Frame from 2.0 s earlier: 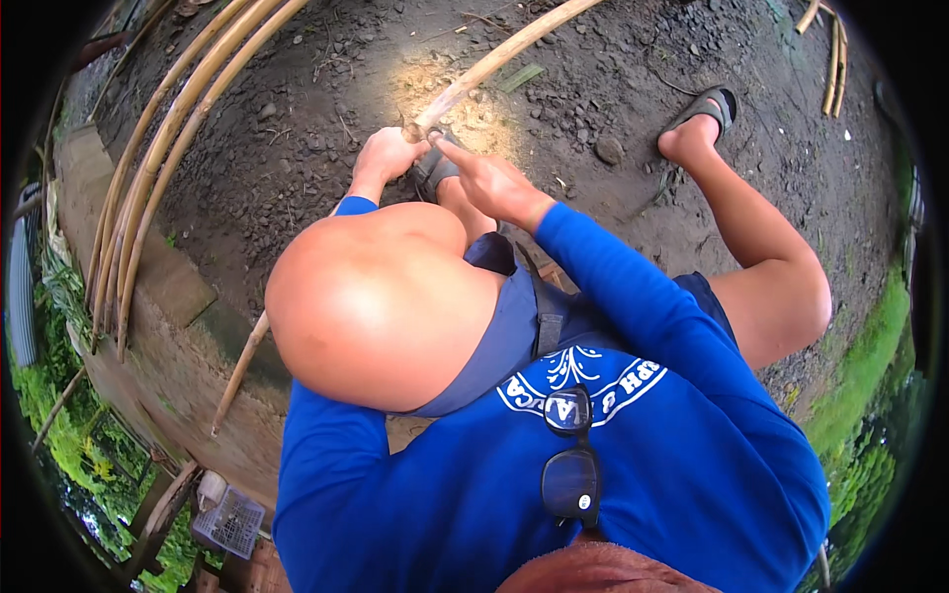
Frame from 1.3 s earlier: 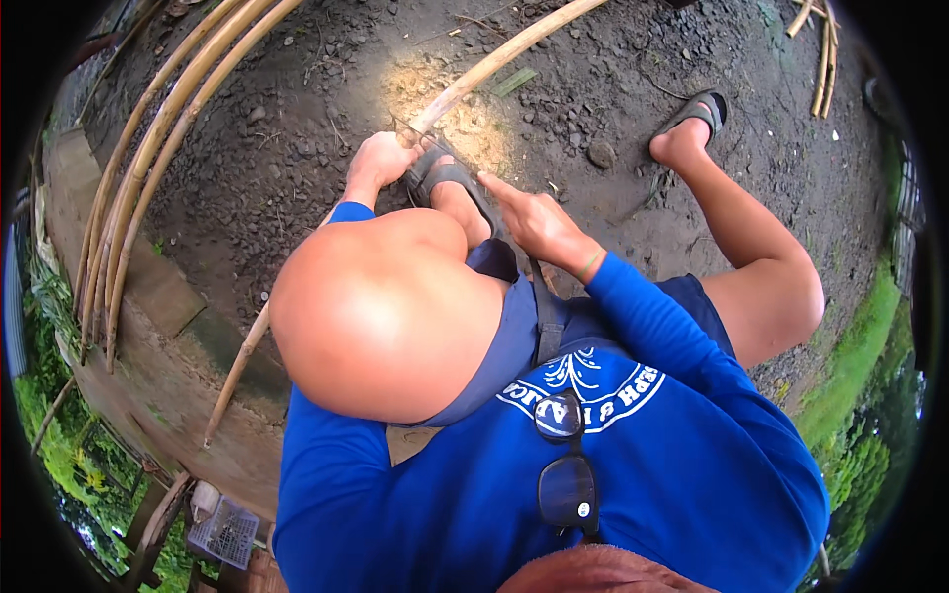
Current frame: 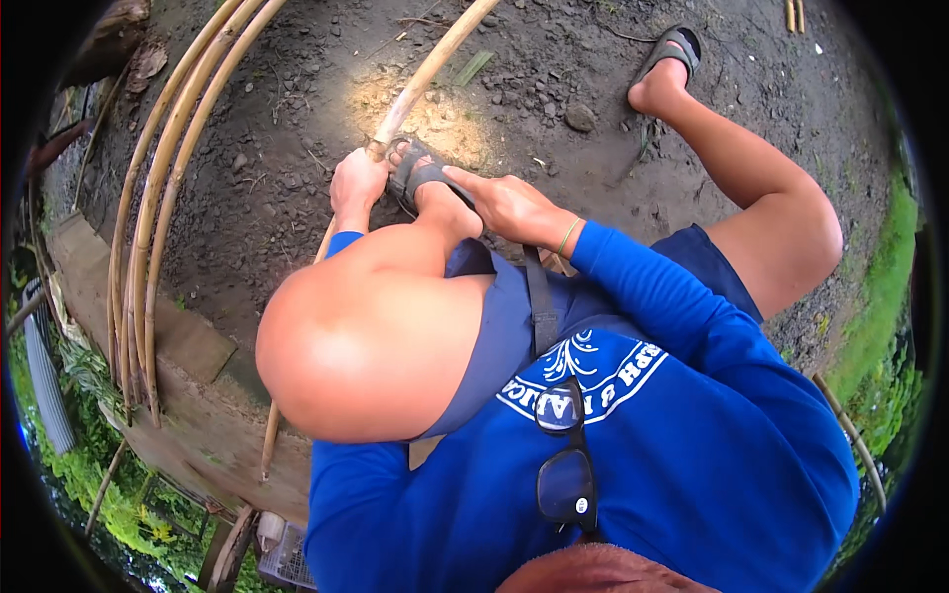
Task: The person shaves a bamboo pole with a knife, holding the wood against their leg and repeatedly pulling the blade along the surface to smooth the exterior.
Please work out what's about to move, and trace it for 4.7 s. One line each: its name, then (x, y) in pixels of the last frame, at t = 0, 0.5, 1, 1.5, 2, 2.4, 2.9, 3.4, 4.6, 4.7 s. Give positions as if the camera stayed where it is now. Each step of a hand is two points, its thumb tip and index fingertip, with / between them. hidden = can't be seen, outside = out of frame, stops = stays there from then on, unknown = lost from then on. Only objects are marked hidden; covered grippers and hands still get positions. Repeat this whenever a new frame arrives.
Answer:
long bamboo pole: (387, 130) (383, 125) (384, 88) (394, 93) stops
knife: (424, 160) (378, 136) (395, 101) (408, 115) (406, 108) (426, 120) (421, 120) (403, 103) (415, 112) (393, 103)
left hand: (389, 154)/(379, 164) (389, 169)/(378, 179) (385, 130)/(368, 125) (397, 125)/(378, 129) (377, 97)/(385, 122) (376, 100)/(383, 126) (396, 112)/(387, 120) (400, 122)/(382, 120) stops
right hand: (464, 191)/(438, 163) (420, 163)/(394, 139) (438, 128)/(407, 103) (455, 145)/(427, 116) (455, 144)/(423, 114) (476, 156)/(442, 125) (470, 154)/(442, 127) (449, 136)/(418, 112) (464, 141)/(435, 121) (446, 131)/(418, 113)

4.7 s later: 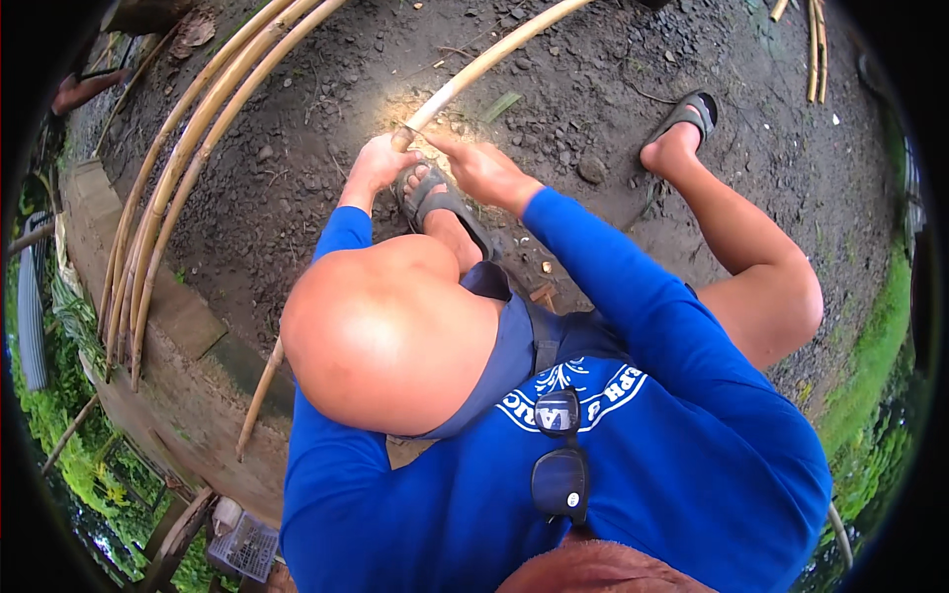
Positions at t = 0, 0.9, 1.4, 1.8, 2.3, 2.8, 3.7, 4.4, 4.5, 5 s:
long bamboo pole: (417, 122) (411, 121) (397, 136) (411, 135) (415, 136) (412, 141) (418, 143) (437, 146) (432, 157) (441, 158)
knife: (418, 133) (404, 129) (409, 153) (408, 146) (445, 164) (417, 155) (417, 158) (422, 156) (443, 185) (471, 192)
left hand: (418, 157)/(407, 151) (403, 163)/(403, 158) (400, 172)/(405, 167) (406, 175)/(412, 173) (416, 172)/(415, 177) (418, 168)/(409, 171) (419, 172)/(402, 167) (439, 191)/(435, 183) (438, 196)/(433, 190) (445, 195)/(439, 191)
right hand: (462, 168)/(439, 146) (443, 159)/(420, 137) (458, 176)/(434, 149) (444, 174)/(422, 147) (484, 207)/(461, 180) (458, 188)/(435, 162) (448, 187)/(431, 160) (469, 194)/(450, 167) (482, 209)/(461, 182) (507, 231)/(483, 201)

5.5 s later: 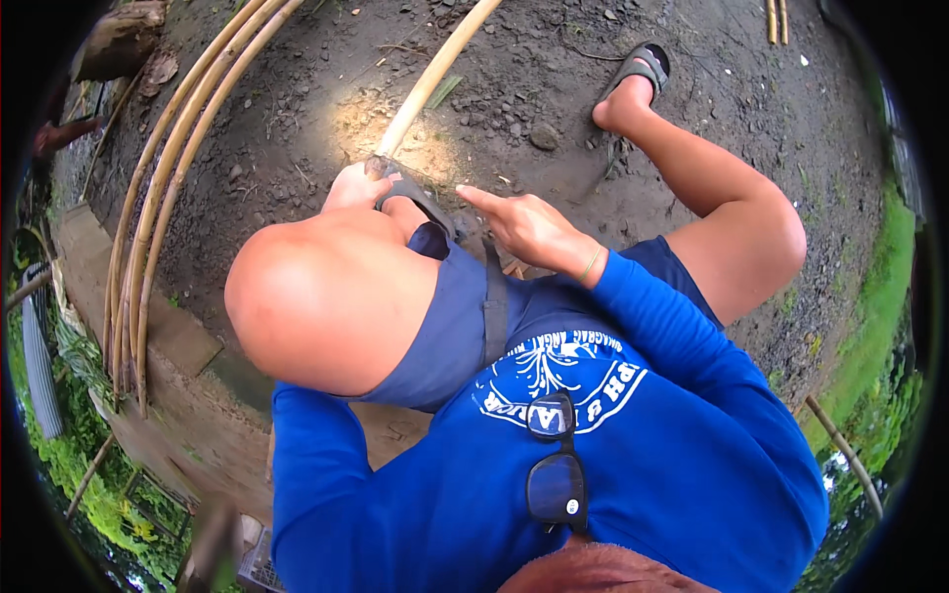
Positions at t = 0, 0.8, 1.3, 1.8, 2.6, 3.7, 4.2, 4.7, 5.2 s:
knife: (436, 185) (408, 177) (436, 187) (415, 170) (418, 175) (378, 155) (396, 165) (383, 156) (426, 175)
right hand: (482, 212)/(453, 185) (445, 205)/(426, 179) (478, 220)/(455, 192) (451, 201)/(430, 172) (458, 207)/(433, 178) (424, 186)/(397, 159) (431, 198)/(406, 173) (420, 186)/(398, 162) (480, 207)/(452, 178)

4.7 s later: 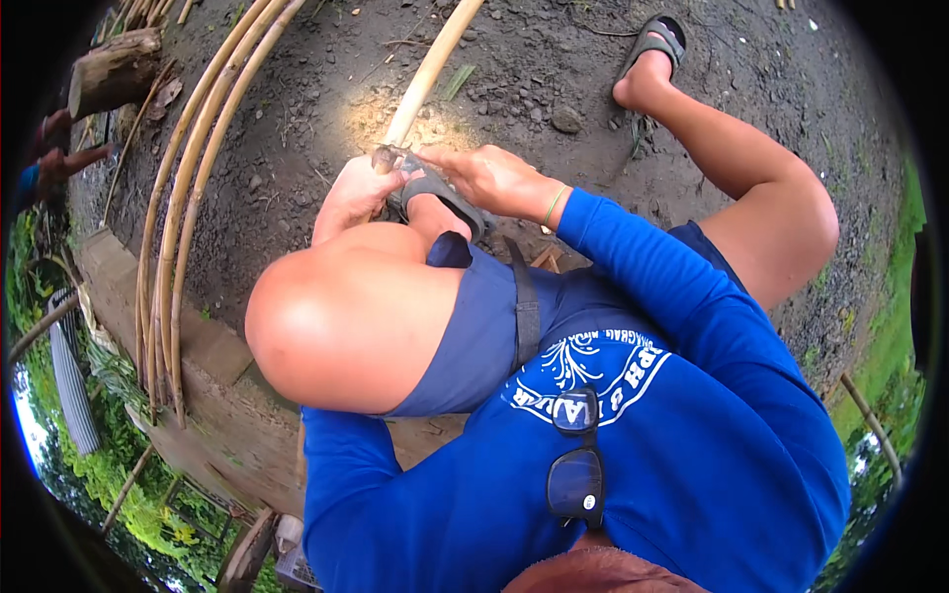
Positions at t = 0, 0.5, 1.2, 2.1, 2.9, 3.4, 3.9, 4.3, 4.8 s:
long bamboo pole: (396, 133) (421, 140) (422, 140) (424, 137) hidden hidden (434, 136) stops
knife: (405, 151) (452, 167) (419, 154) (404, 142) (439, 168) (420, 150) (427, 148) (409, 137) (421, 151)
left hand: (408, 175)/(405, 170) (428, 172)/(421, 174) (409, 152)/(423, 175) (442, 171)/(430, 164) unknown
right hand: (446, 179)/(422, 156) (510, 197)/(478, 169) (463, 183)/(440, 161) (461, 172)/(439, 150) (489, 204)/(467, 182) (467, 177)/(442, 154) (467, 177)/(444, 154) (454, 166)/(436, 147) (461, 175)/(436, 152)

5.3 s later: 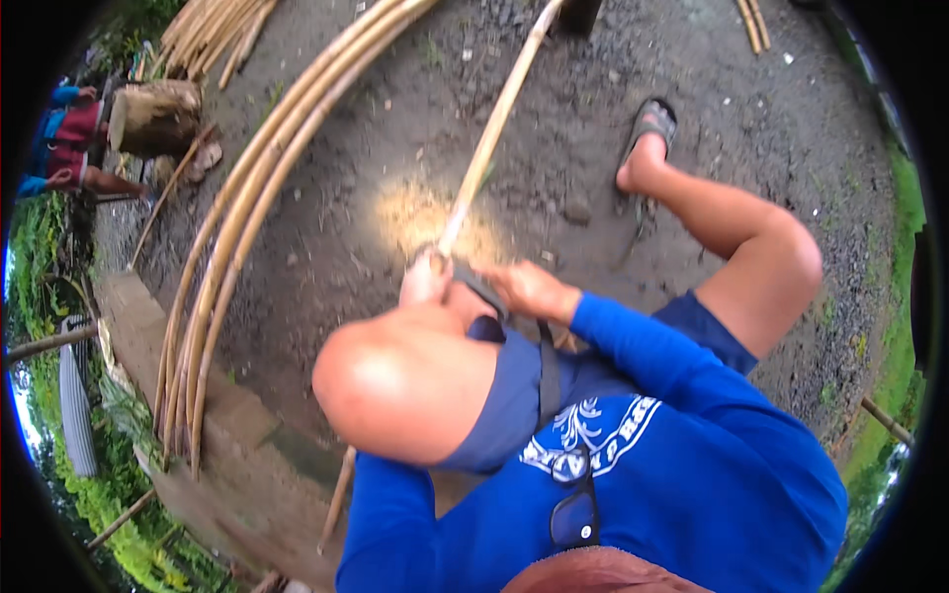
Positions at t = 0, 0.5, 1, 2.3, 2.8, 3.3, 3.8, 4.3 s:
long bamboo pole: (448, 237) (442, 228) (439, 236) (341, 163) (380, 226) (357, 227) (350, 250) (361, 218)
knife: (469, 267) (439, 252) (447, 261) (359, 107) (504, 19) (438, 223) hidden hidden
left hand: (451, 262)/(436, 259) (429, 266)/(413, 258) (410, 272)/(395, 267) (215, 349)/(222, 336) (287, 362)/(289, 356) (305, 358)/(309, 355) (345, 267)/(341, 264) (354, 247)/(351, 248)
right hand: (492, 289)/(472, 267) (470, 264)/(447, 250) (474, 271)/(450, 254) (355, 132)/(339, 89) (525, 55)/(524, 39) (458, 246)/(442, 224) (482, 261)/(467, 238) (515, 260)/(506, 246)

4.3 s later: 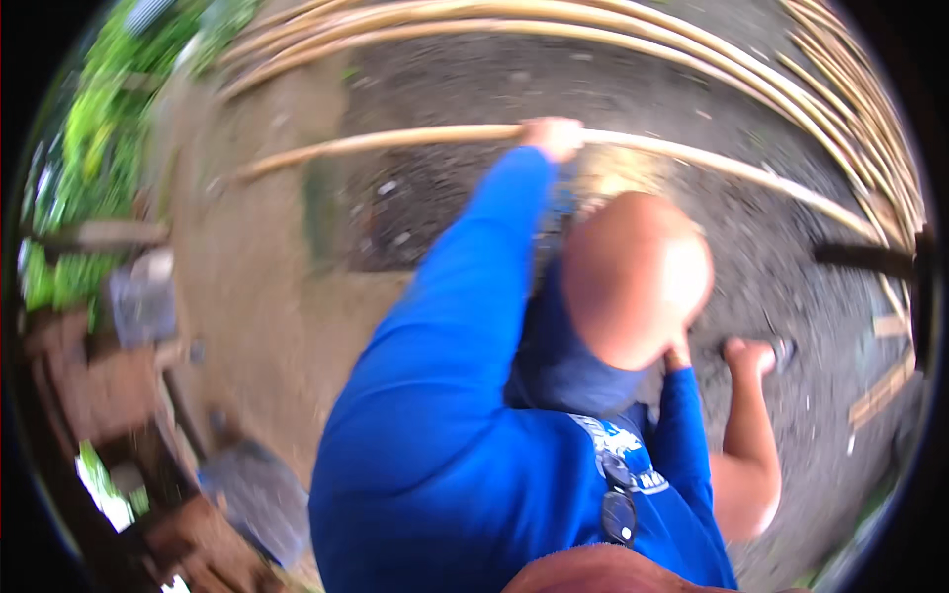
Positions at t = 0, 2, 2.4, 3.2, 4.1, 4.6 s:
long bamboo pole: (601, 136) (695, 222) (476, 232) (618, 195) (600, 195) (598, 200)
knife: hidden hidden hidden (612, 226) (804, 240) (639, 245)
left hand: (571, 141)/(566, 138) (589, 259)/(586, 243) (573, 264)/(570, 248) (576, 230)/(574, 217) (556, 221)/(554, 209) (571, 222)/(572, 215)
right hand: (645, 292)/(648, 278) (634, 289)/(633, 271) (630, 290)/(625, 273) (607, 262)/(613, 227) (791, 249)/(805, 238) (639, 280)/(644, 258)

